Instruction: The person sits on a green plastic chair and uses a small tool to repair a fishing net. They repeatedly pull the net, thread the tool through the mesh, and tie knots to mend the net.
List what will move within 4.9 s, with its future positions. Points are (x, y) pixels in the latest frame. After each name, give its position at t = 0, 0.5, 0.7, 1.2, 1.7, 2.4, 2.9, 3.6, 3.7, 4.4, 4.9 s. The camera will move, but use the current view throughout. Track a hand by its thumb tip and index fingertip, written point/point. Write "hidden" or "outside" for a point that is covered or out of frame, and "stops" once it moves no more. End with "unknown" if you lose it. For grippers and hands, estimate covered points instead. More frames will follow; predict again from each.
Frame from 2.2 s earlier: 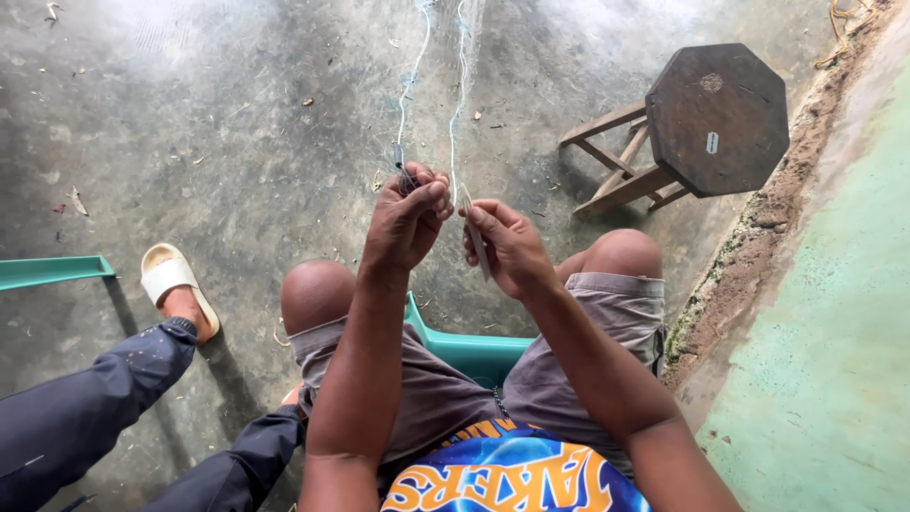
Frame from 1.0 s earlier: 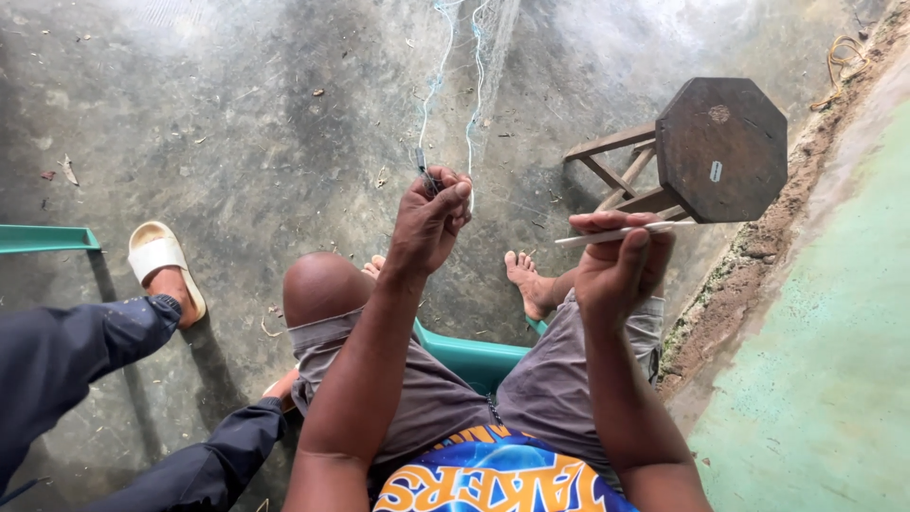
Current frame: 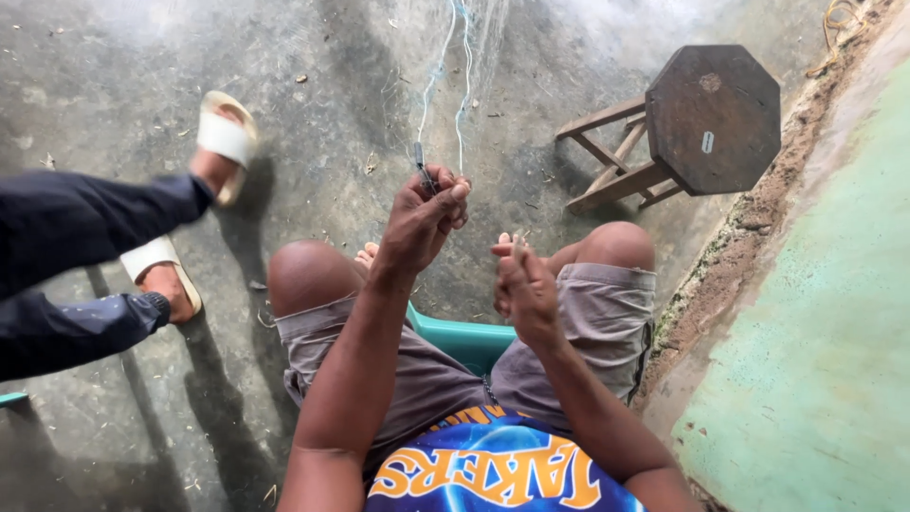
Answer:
fishing net with light blue ropes: (444, 88) (436, 96) (435, 93) (433, 79) (421, 78) (436, 51) (434, 44) (448, 57) (449, 59) (466, 58) (470, 53)
white netting needle: (518, 256) (529, 277) (524, 272) (524, 264) (534, 233) (504, 209) (485, 194) (477, 134) (478, 136) (491, 136) (483, 130)
left hand: (463, 187)/(448, 183) (458, 204)/(444, 199) (456, 202)/(436, 195) (460, 195)/(430, 191) (455, 187)/(423, 188) (437, 190)/(416, 177) (453, 160)/(423, 155) (457, 153)/(432, 145) (456, 152)/(431, 144) (461, 155)/(441, 148) (468, 160)/(446, 152)
right hand: (508, 258)/(499, 251) (507, 282)/(499, 279) (502, 275)/(495, 274) (499, 270)/(495, 264) (512, 234)/(512, 228) (389, 159)/(375, 153) (483, 188)/(481, 190) (480, 141)/(476, 131) (478, 145)/(475, 132) (477, 138)/(479, 128) (474, 127)/(480, 116)

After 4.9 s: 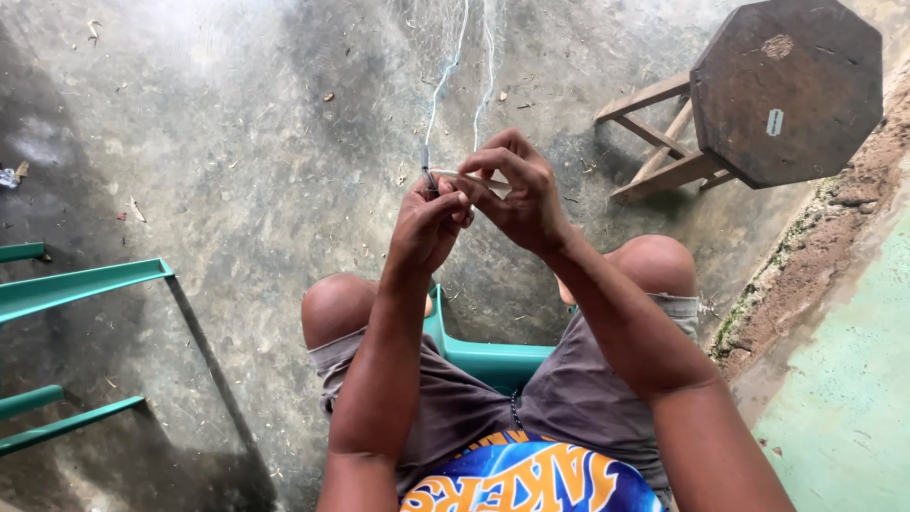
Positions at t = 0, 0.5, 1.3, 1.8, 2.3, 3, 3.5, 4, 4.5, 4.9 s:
fishing net with light blue ropes: (458, 85) (438, 102) (445, 95) (460, 82) (440, 81) (449, 101) (436, 106) (422, 39) (446, 8) (468, 25)
white netting needle: (469, 179) (527, 171) (482, 189) (471, 192) (543, 232) (502, 338) (493, 310) (583, 255) (595, 242) (605, 252)
left hand: (468, 198)/(445, 192) (465, 192)/(440, 189) (466, 200)/(441, 195) (475, 205)/(450, 198) (462, 193)/(437, 190) (466, 225)/(449, 215) (458, 188)/(459, 197) (462, 207)/(456, 186) (473, 209)/(469, 186) (495, 200)/(475, 178)
right hand: (459, 176)/(464, 166) (529, 176)/(529, 168) (483, 188)/(477, 184) (467, 198)/(471, 167) (533, 249)/(520, 229) (500, 316)/(484, 312) (476, 313)/(468, 309) (561, 267)/(549, 264) (575, 260)/(557, 248) (587, 271)/(565, 255)

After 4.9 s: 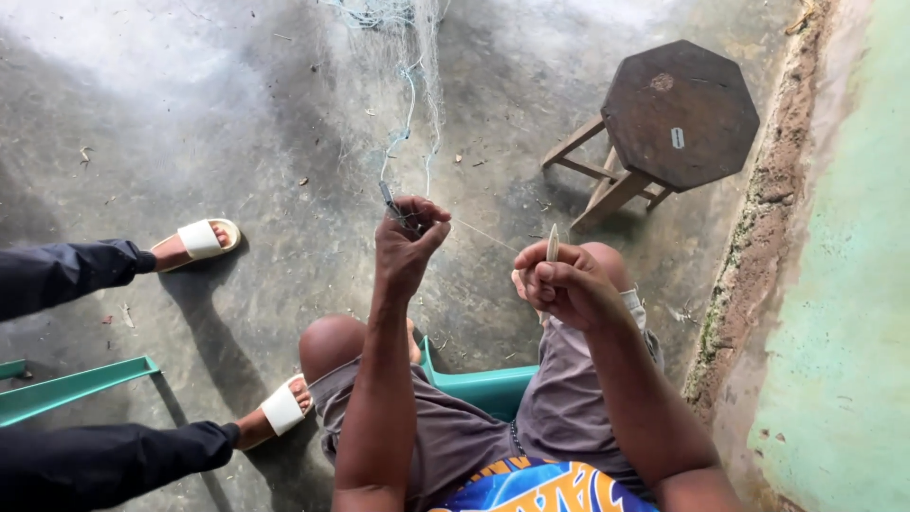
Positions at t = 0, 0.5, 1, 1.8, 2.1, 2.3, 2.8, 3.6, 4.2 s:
fishing net with light blue ropes: (405, 92) (427, 101) (455, 103) (416, 128) (401, 133) (394, 135) (385, 142) (386, 150) (385, 152)
white netting needle: (552, 253) (551, 236) (472, 263) hidden hidden hidden hidden hidden hidden
razor blade: (677, 138) (677, 138) (677, 138) (636, 157) (623, 153) (564, 172) (437, 216) (421, 220) (417, 220)
left hand: (451, 225)/(431, 209) (425, 221)/(404, 205) (432, 237)/(410, 215) (417, 223)/(397, 212) (429, 223)/(405, 211) (426, 226)/(404, 213) (429, 228)/(406, 217) (437, 230)/(417, 220) (439, 231)/(417, 222)
right hand: (540, 271)/(520, 263) (542, 221)/(527, 221) (560, 191)/(562, 188) (625, 168)/(640, 152) (626, 156)/(627, 154) (571, 173)/(572, 172) (448, 223)/(447, 216) (436, 224)/(433, 219) (436, 225)/(434, 219)

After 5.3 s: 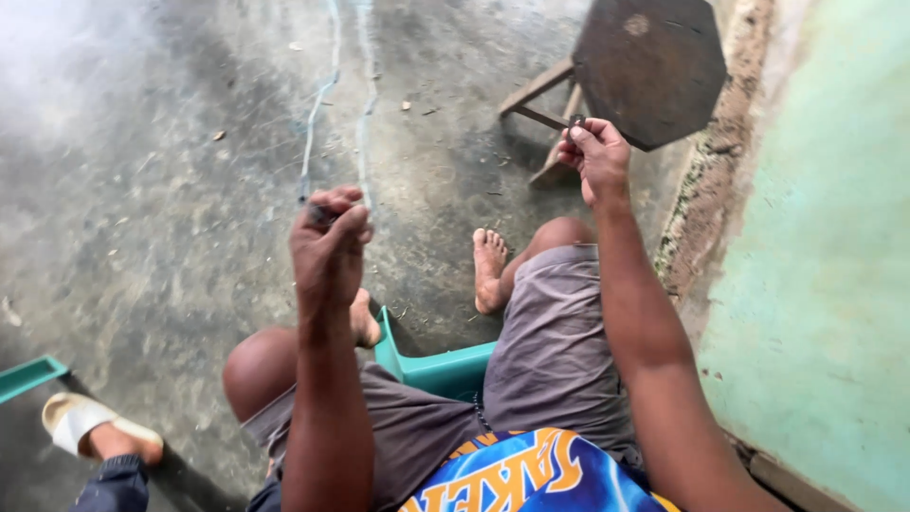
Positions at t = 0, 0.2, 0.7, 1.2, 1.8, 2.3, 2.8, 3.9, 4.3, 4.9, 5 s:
fishing net with light blue ropes: (341, 102) (345, 99) (343, 130) (277, 126) (315, 141) (344, 155) (325, 159) (280, 171) (285, 175) (296, 160) (295, 167)
white netting needle: hidden hidden hidden (526, 179) (578, 262) (412, 257) (395, 280) (331, 226) (353, 242) (361, 338) (425, 297)
razor blade: (576, 124) (626, 110) (642, 87) stops
left hand: (364, 210)/(342, 206) (360, 217)/(347, 208) (368, 261)/(357, 250) (310, 234)/(296, 232) (355, 266)/(329, 253) (351, 265)/(351, 260) (314, 246)/(317, 244) (302, 255)/(297, 256) (313, 258)/(311, 257) (312, 242)/(315, 239) (307, 241)/(309, 238)
right hand: (573, 128)/(577, 124) (626, 114)/(630, 110) (411, 242)/(405, 185) (517, 173)/(505, 155) (575, 287)/(548, 257) (397, 262)/(388, 240) (390, 274)/(378, 264) (338, 220)/(337, 209) (360, 245)/(360, 232) (361, 355)/(342, 334) (403, 335)/(387, 301)

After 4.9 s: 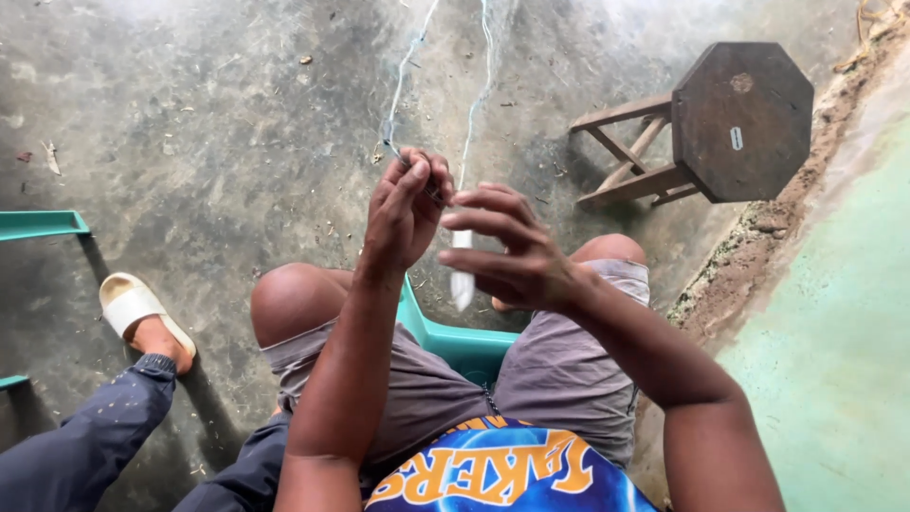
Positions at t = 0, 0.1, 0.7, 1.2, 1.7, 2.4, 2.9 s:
fishing net with light blue ropes: (438, 85) (435, 91) (441, 74) (409, 72) (411, 62) (444, 29) (351, 134)
white netting needle: (462, 263) (546, 241) (542, 78) (517, 73) (583, 60) (346, 94) (292, 20)
left hand: (420, 168)/(423, 166) (417, 166)/(419, 163) (439, 187)/(405, 187) (400, 164)/(376, 168) (385, 166)/(362, 167) (412, 178)/(387, 175) (417, 177)/(389, 178)
right hand: (458, 279)/(446, 254) (514, 270)/(505, 235) (536, 98)/(517, 92) (509, 89)/(487, 83) (579, 55)/(560, 54) (361, 122)/(369, 128) (306, 48)/(304, 56)

